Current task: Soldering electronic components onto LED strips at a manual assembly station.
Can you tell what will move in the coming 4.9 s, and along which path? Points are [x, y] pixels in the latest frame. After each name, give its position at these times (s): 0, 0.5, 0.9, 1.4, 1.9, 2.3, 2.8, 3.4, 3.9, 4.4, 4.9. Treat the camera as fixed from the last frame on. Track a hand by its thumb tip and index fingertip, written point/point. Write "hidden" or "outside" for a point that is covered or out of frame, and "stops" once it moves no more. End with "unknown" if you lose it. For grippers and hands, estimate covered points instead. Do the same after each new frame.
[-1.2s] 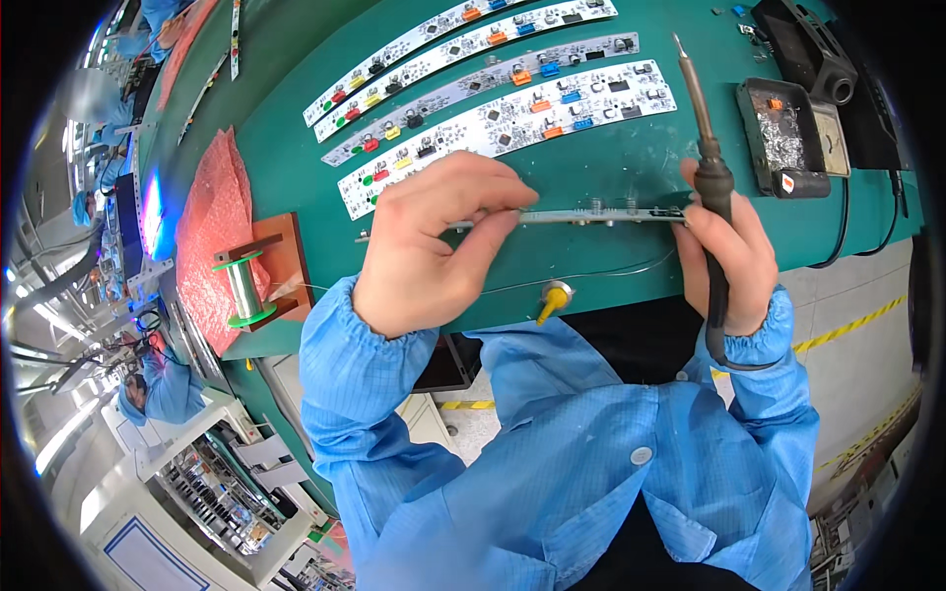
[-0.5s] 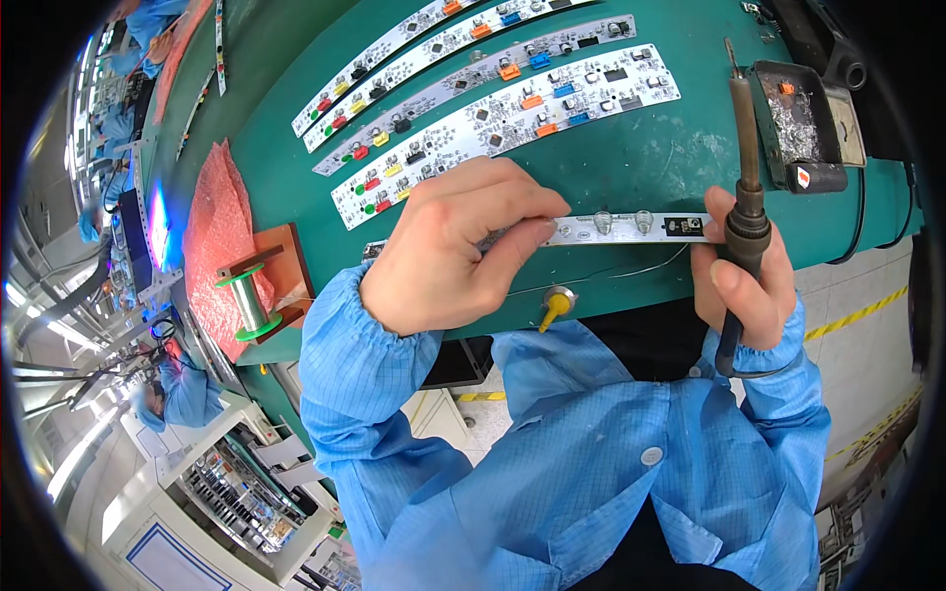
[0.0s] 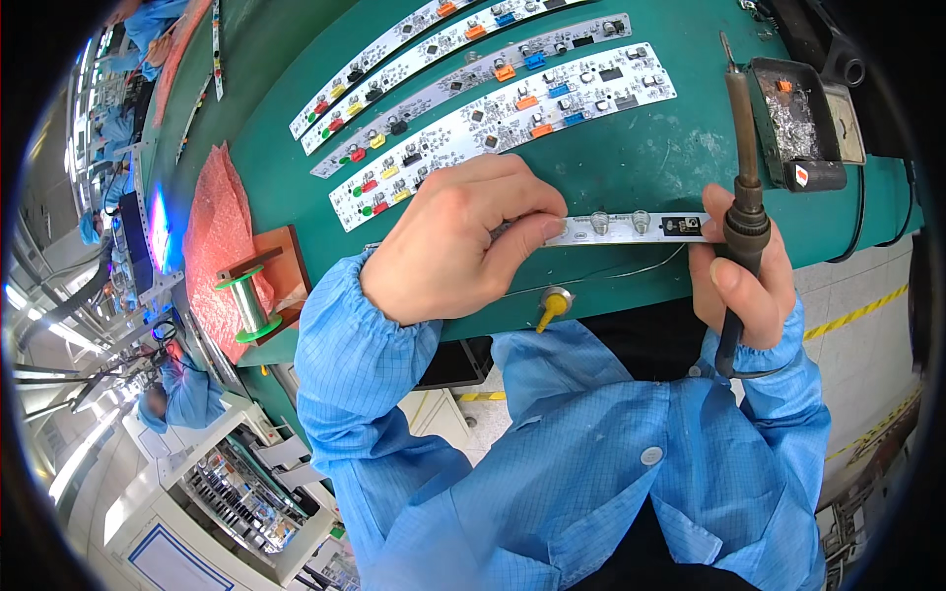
white LED circuit strip: [566, 230] [575, 230] [578, 232] [576, 228] [589, 231] [539, 220] stops
soldering iron: [746, 222] [750, 221] [752, 218] [752, 211] [737, 156] [732, 126] [743, 173] [701, 251] [693, 325] [618, 336] [619, 330]
solder wire: [591, 279] [591, 279] [591, 279] [591, 279] [591, 279] [591, 279] [650, 326] [639, 333] [538, 284] [534, 277] [532, 278]
left hand: [542, 224]/[548, 216] [554, 226]/[556, 217] [563, 244]/[575, 216] [555, 248]/[570, 224] [560, 241]/[580, 217] [603, 268]/[612, 249] [639, 321]/[644, 325] [631, 325]/[638, 325] [550, 277]/[540, 283] [544, 276]/[528, 283] [544, 274]/[528, 283]
right hand: [690, 276]/[703, 211] [695, 273]/[710, 204] [694, 260]/[711, 232] [704, 234]/[721, 237] [704, 221]/[721, 170] [706, 186]/[710, 142] [705, 227]/[732, 189] [660, 311]/[697, 283] [671, 385]/[695, 346] [595, 385]/[605, 357] [607, 375]/[599, 345]

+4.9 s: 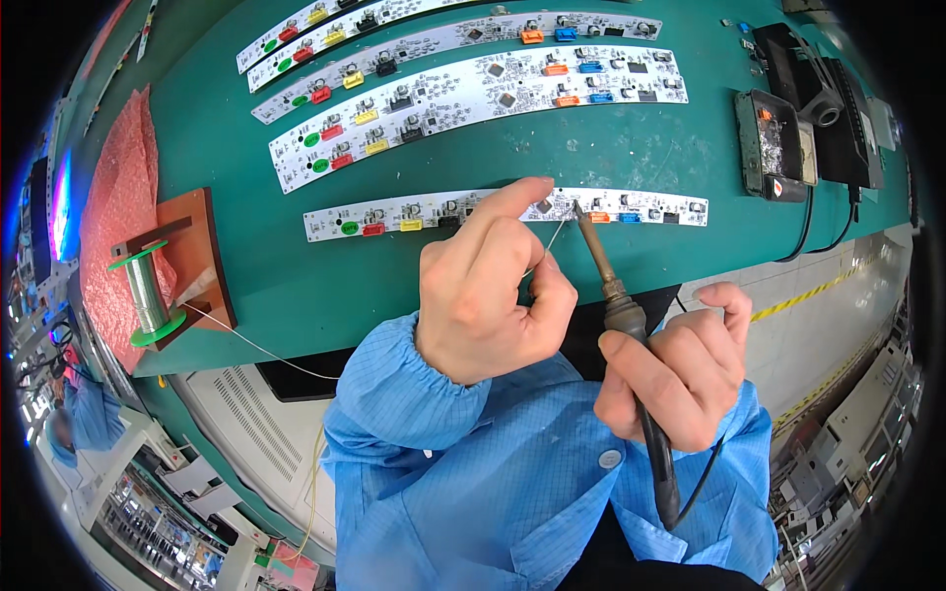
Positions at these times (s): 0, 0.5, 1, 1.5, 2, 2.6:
soldering iron: [625, 318] [626, 317] [632, 317] [810, 273] [777, 261] [743, 220]
solder wire: [540, 259] [540, 257] [543, 258] [548, 261] [631, 250] [625, 248]
left hand: [533, 259]/[522, 267] [537, 256]/[528, 258] [538, 258]/[528, 264] [538, 269]/[528, 272] [612, 251]/[611, 261] [605, 250]/[605, 259]
right hand: [606, 367]/[612, 333] [610, 358]/[612, 330] [621, 355]/[619, 335] [780, 316]/[803, 272] [799, 293]/[793, 245] [769, 238]/[750, 208]

